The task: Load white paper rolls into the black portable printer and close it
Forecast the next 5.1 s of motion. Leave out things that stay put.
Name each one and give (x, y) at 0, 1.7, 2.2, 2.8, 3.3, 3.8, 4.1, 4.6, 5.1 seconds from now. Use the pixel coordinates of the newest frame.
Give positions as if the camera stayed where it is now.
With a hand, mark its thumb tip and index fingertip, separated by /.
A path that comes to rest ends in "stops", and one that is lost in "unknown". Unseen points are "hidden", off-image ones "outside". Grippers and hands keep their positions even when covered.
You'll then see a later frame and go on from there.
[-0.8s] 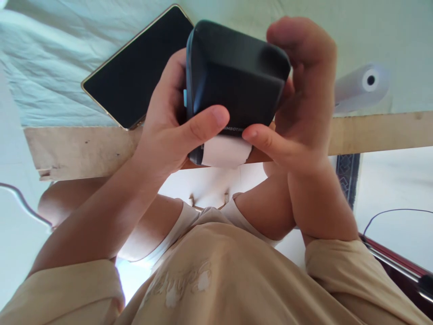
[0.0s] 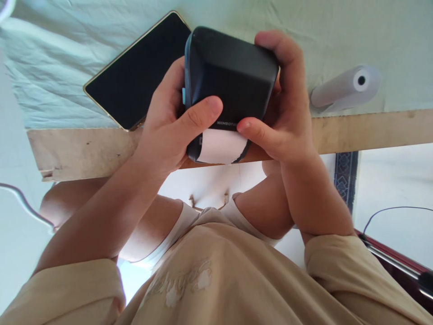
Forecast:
black portable printer: (229, 92) (228, 91) (233, 86) (225, 80) (217, 89) (219, 91) (226, 94) (233, 96) (229, 95)
white paper roll with wide black core: (222, 146) (225, 143) (232, 126) (228, 99) (238, 107) (340, 28) (333, 55) (286, 86) (291, 90)
left hand: (218, 104)/(217, 68) (180, 58)/(217, 79) (201, 76)/(215, 54) (207, 91)/(220, 63) (205, 100)/(216, 72) (200, 84)/(215, 68) (203, 87)/(221, 71) (219, 86)/(238, 61) (207, 85)/(228, 63)
right hand: (238, 131)/(255, 42) (244, 119)/(257, 40) (259, 111)/(291, 50) (250, 88)/(241, 78) (235, 125)/(238, 91) (366, 6)/(313, 21) (313, 60)/(310, 59) (281, 112)/(294, 62) (338, 81)/(353, 48)

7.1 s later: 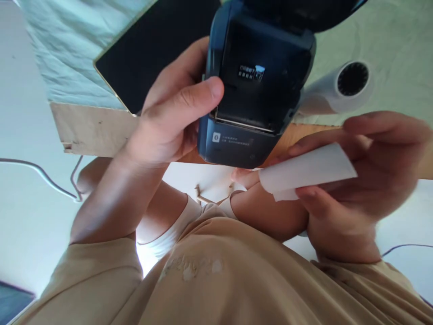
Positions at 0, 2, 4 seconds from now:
black portable printer: (256, 83) (229, 80) (243, 89)
white paper roll with narrow core: (308, 172) hidden (229, 145)
left hand: (212, 61)/(252, 51) (209, 78)/(224, 49) (220, 158)/(214, 12)

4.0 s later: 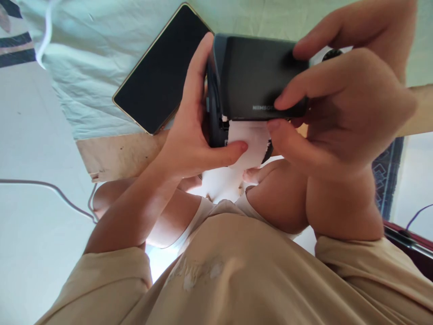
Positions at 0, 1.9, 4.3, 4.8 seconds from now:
black portable printer: (250, 95) (253, 92) (234, 87) (237, 91)
white paper roll with narrow core: (249, 143) (251, 155) outside (412, 36)
left hand: (239, 157)/(216, 41) (197, 59)/(243, 22) (191, 60)/(212, 48) (203, 76)/(216, 48)
right hand: (287, 104)/(269, 92) (274, 126)/(278, 51) outside (360, 57)/(386, 32)

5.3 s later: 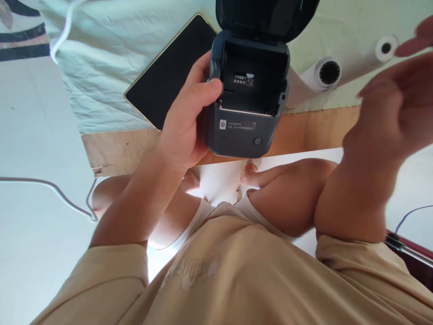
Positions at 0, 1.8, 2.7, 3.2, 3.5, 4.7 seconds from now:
white paper roll with wide black core: (317, 79) (317, 81) (341, 69) (275, 56) (268, 67) (263, 102)
left hand: (216, 71)/(232, 54) (225, 75)/(238, 51) (229, 78)/(238, 50) (237, 79)/(240, 48) (240, 79)/(241, 53) (254, 112)/(241, 53)

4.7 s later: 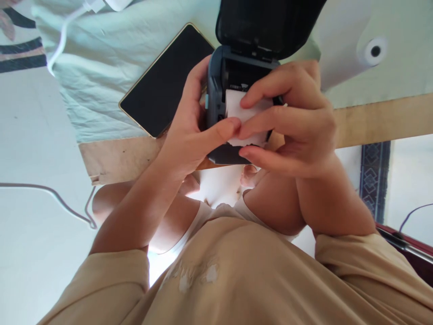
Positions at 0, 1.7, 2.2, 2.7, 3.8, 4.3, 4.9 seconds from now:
black portable printer: (242, 99) (245, 101) (248, 99) (250, 102) (247, 103) (248, 100) (253, 90)
white paper roll with wide black core: (249, 113) (251, 123) (246, 140) (244, 153) (244, 150) (243, 147) (249, 116)
left hand: (242, 121)/(228, 64) (238, 132)/(228, 60) (241, 139)/(228, 71) (243, 121)/(234, 67) (205, 88)/(238, 82) (210, 100)/(230, 85) (220, 94)/(236, 81)

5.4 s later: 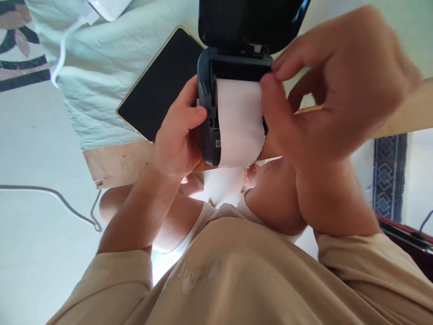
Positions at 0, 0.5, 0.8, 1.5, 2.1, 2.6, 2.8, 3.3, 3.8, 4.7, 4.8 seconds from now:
black portable printer: (235, 95) (243, 99) (245, 102) (219, 101) (222, 104) (222, 104) stops
white paper roll with wide black core: (239, 107) (245, 118) (253, 123) (334, 68) (289, 92) stops
white paper roll with narrow core: (307, 66) (307, 66) (307, 66) (307, 66) (307, 66) (307, 66) (341, 51) (341, 43) (340, 60) (366, 48) (370, 46)
left hand: (210, 101)/(229, 83) (221, 107)/(236, 76) (220, 95)/(232, 75) (187, 89)/(201, 79) (193, 85)/(205, 78) (196, 92)/(204, 81) (197, 92)/(203, 79) (198, 90)/(204, 81) (201, 89)/(208, 80) stops
right hand: (279, 79)/(269, 79) (246, 121)/(253, 102) (259, 143)/(263, 103) (294, 88)/(308, 70) (291, 101)/(316, 37) unknown

